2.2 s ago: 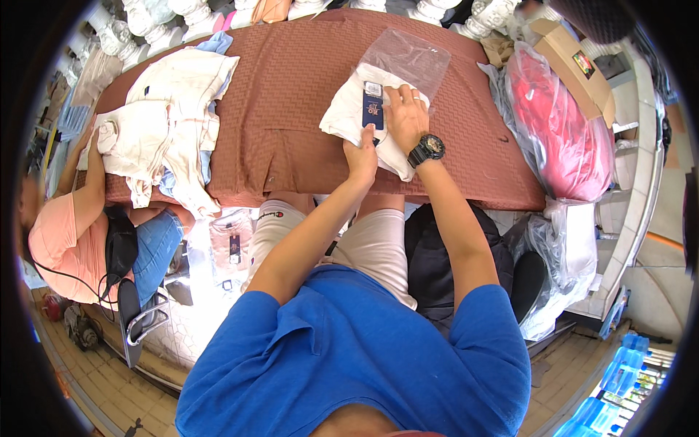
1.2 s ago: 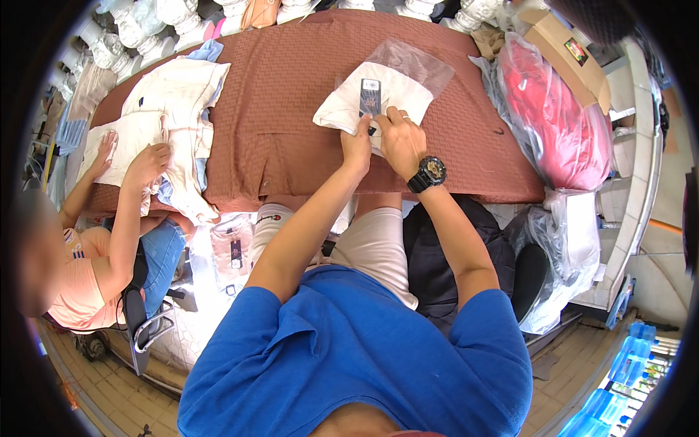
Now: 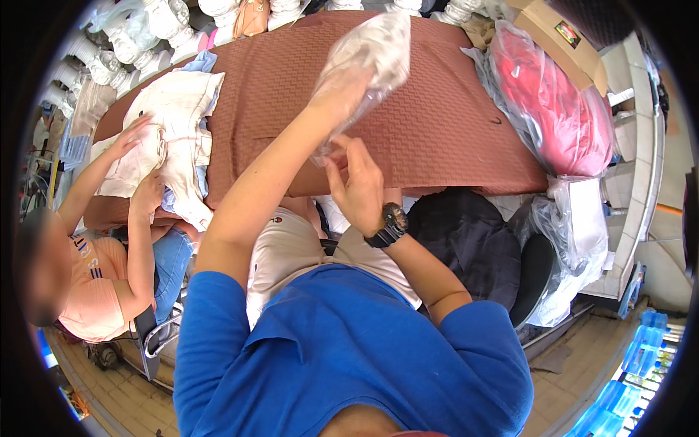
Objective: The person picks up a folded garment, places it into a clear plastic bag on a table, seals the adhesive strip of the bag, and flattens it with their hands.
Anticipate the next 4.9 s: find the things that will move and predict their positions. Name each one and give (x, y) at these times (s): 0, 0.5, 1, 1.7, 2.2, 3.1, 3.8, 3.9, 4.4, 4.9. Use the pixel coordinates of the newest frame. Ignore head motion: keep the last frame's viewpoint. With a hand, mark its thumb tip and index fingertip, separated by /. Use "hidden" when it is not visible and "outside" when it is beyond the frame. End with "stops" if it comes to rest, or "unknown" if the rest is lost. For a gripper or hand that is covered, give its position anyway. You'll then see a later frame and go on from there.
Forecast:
folded cream garment with a navy tag: (368, 59) (343, 114) (344, 116) (343, 113) (340, 115) (334, 122) (336, 116) (337, 116) (337, 119) (331, 121)
clear plastic bag: (362, 79) (341, 125) (341, 130) (342, 126) (336, 127) stops
left hand: (362, 88)/(373, 66) (362, 161)/(357, 120) (370, 164)/(380, 135) (348, 156)/(350, 129) (340, 136)/(331, 108) (297, 202)/(294, 175) (296, 165)/(296, 158) (299, 163)/(299, 157) (307, 179)/(309, 173) (279, 91)/(276, 91)
right hand: (327, 164)/(331, 143) (347, 196)/(349, 189) (380, 169)/(388, 152) (353, 157)/(347, 133) (340, 153)/(336, 147) (343, 198)/(339, 172) (361, 175)/(355, 157) (349, 173)/(341, 155) (325, 168)/(316, 158) (331, 175)/(330, 172)

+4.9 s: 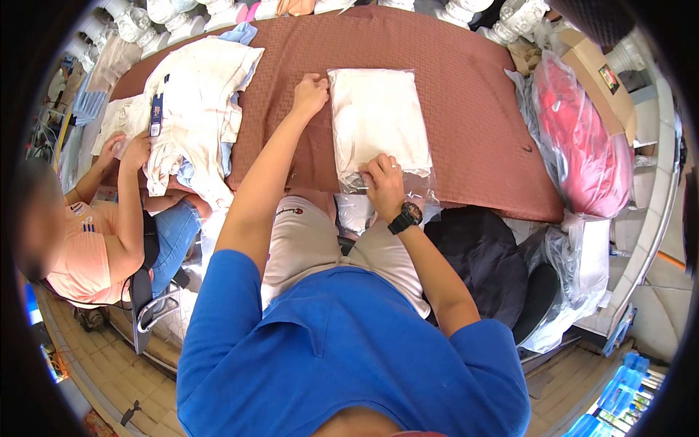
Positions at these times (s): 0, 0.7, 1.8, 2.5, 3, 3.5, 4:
folded cream garment with a navy tag: (379, 122) (391, 125) (396, 131) (392, 132) (400, 132) (394, 132) (379, 131)
clear plastic bag: (380, 132) (388, 135) (393, 141) (390, 142) (397, 143) (390, 142) (375, 141)
left hand: (329, 79)/(324, 79) (346, 69)/(340, 71) (349, 90)/(344, 87) (345, 77)/(341, 84) (347, 87)/(340, 81) (380, 202)/(385, 173) (393, 121)/(381, 94)
right hand: (369, 176)/(369, 172) (367, 180)/(370, 177) (376, 187)/(379, 184) (370, 183)/(369, 175) (368, 180)/(370, 166) (383, 173)/(382, 165) (354, 171)/(354, 166)

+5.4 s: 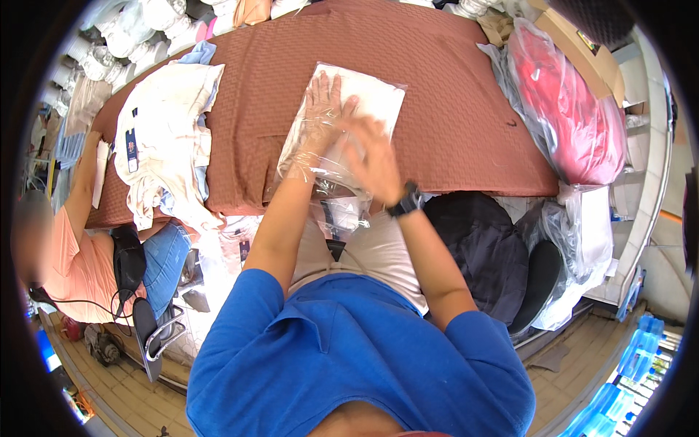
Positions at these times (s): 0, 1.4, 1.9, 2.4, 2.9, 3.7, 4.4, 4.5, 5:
folded cream garment with a navy tag: (345, 127) (345, 132) (353, 116) (345, 108) stops
clear plastic bag: (341, 138) (342, 143) (350, 129) (348, 131) (347, 132) (347, 126) (344, 124) (343, 117) (343, 109)
left hand: (359, 101)/(343, 75) (329, 182)/(340, 151) (349, 164)/(360, 134) (339, 204)/(336, 188) (291, 160)/(292, 141) (307, 166)/(309, 159) (297, 163)/(299, 160) (294, 156)/(295, 154) (296, 138)/(294, 149)
right hand: (345, 144)/(342, 126) (353, 181)/(346, 169) (368, 165)/(358, 157) (400, 163)/(404, 158) (404, 152)/(411, 139) (398, 175)/(393, 168) (393, 169)/(392, 165) (395, 161)/(394, 159) (393, 137)/(396, 143)

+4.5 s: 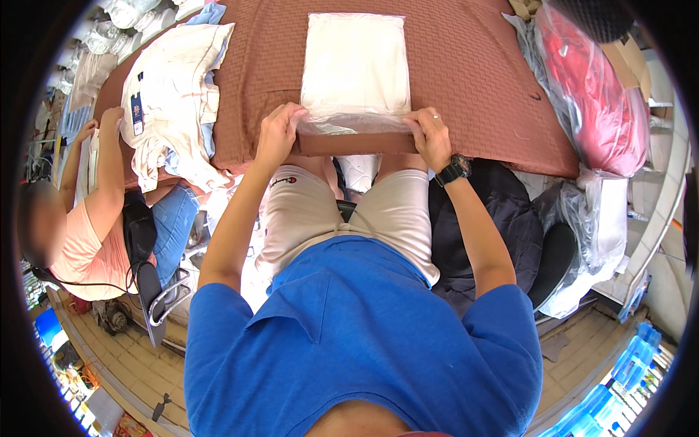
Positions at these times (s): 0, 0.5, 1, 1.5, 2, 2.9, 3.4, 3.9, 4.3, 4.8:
clear plastic bag: (356, 73) (356, 66) (355, 66) (356, 64) (357, 68) (359, 93) stops
left hand: (303, 112)/(305, 111) (306, 95)/(303, 106) (309, 94)/(297, 99) (355, 66)/(351, 41) (316, 97)/(312, 84) (332, 176)/(325, 167) (383, 161)/(394, 165) (381, 156)/(390, 156) (337, 184)/(339, 165) (295, 155)/(290, 134)
right hand: (410, 121)/(409, 118) (409, 96)/(412, 102) (411, 96)/(419, 93) (368, 64)/(371, 41) (403, 99)/(408, 90) (412, 164)/(414, 158) (407, 159)/(408, 149) (404, 167)/(405, 158) (412, 171)/(418, 146) (418, 168)/(406, 145)

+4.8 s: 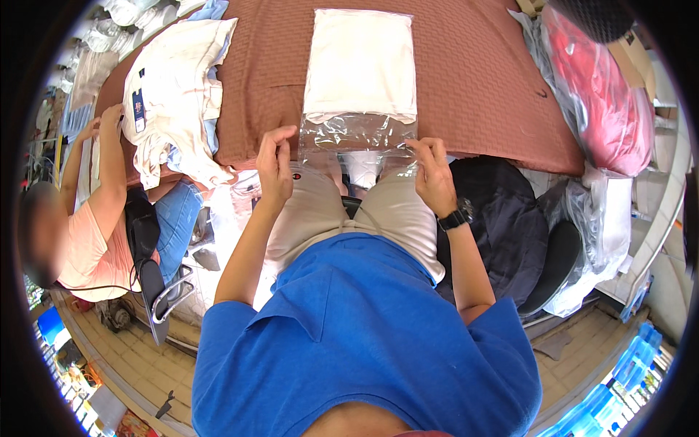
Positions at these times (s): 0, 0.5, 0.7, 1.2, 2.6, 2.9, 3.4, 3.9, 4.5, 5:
left hand: (299, 151)/(294, 130) (317, 123)/(306, 99) (317, 118)/(304, 98) (317, 114)/(301, 93) (318, 111)/(305, 92) (319, 111)/(309, 94) (320, 110)/(313, 98) (319, 112)/(312, 99) (317, 110)/(311, 101) (307, 117)/(308, 100)
right hand: (424, 164)/(412, 140) (349, 122)/(337, 102) (339, 113)/(330, 99) (337, 111)/(331, 97) (335, 106)/(333, 100) (335, 108)/(333, 103) (341, 140)/(336, 123) (341, 118)/(336, 99) (337, 117)/(334, 103) (332, 126)/(330, 109)

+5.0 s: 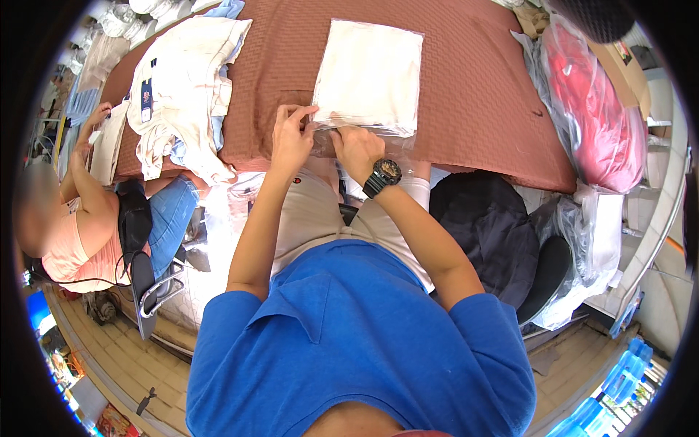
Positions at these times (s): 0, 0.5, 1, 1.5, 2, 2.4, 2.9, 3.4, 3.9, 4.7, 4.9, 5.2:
left hand: (313, 123)/(316, 106) (306, 130)/(314, 123) (329, 135)/(338, 118) (374, 129)/(378, 120) (383, 151)/(390, 131) (400, 137)/(405, 116) (393, 140)/(408, 126) (391, 143)/(406, 130) (391, 139)/(402, 125) (391, 127)/(403, 111) (391, 126)/(399, 116) (393, 142)/(399, 116)
right hand: (336, 133)/(335, 117) (354, 155)/(353, 133) (397, 152)/(404, 118) (395, 147)/(406, 127) (401, 145)/(402, 142) (410, 142)/(423, 128) (410, 145)/(421, 128) (424, 81)/(426, 64) (408, 125)/(412, 100) (415, 138)/(416, 139) (415, 139)/(416, 139) (413, 144)/(410, 135)

